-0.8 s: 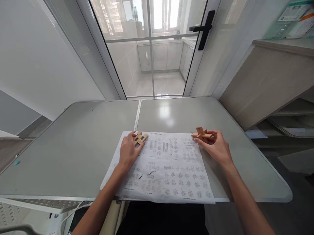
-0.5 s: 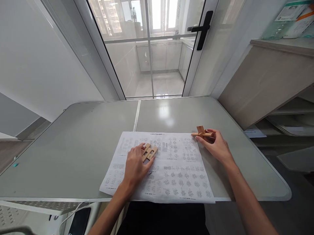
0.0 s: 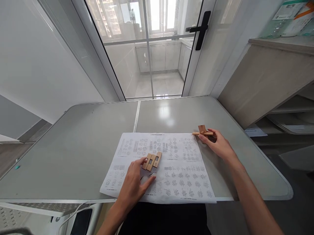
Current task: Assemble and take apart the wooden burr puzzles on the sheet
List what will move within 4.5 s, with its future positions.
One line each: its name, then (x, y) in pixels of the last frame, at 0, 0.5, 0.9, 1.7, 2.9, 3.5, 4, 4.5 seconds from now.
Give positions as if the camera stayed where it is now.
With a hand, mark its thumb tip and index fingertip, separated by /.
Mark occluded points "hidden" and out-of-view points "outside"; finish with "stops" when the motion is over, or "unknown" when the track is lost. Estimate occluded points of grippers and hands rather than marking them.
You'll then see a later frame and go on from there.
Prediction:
light wooden notched piece: (147, 161) (143, 168) (141, 167) (148, 175) (149, 183) (150, 182) (150, 181) (134, 171)
light wooden notched piece: (158, 159) (158, 161) (159, 161) (161, 170) (155, 185) (155, 184) (154, 185) (137, 176)
left hand: (152, 175)/(147, 159) (142, 175)/(142, 165) (140, 172)/(140, 167) (147, 172)/(151, 187) (147, 176)/(148, 185) (149, 176)/(149, 191) (154, 179)/(157, 191) (138, 175)/(137, 189)
right hand: (200, 135)/(208, 129) (162, 166)/(160, 153) (158, 168)/(158, 152) (160, 180)/(161, 160) (159, 192)/(146, 172) (159, 192)/(149, 170) (157, 191)/(150, 170) (152, 174)/(153, 153)

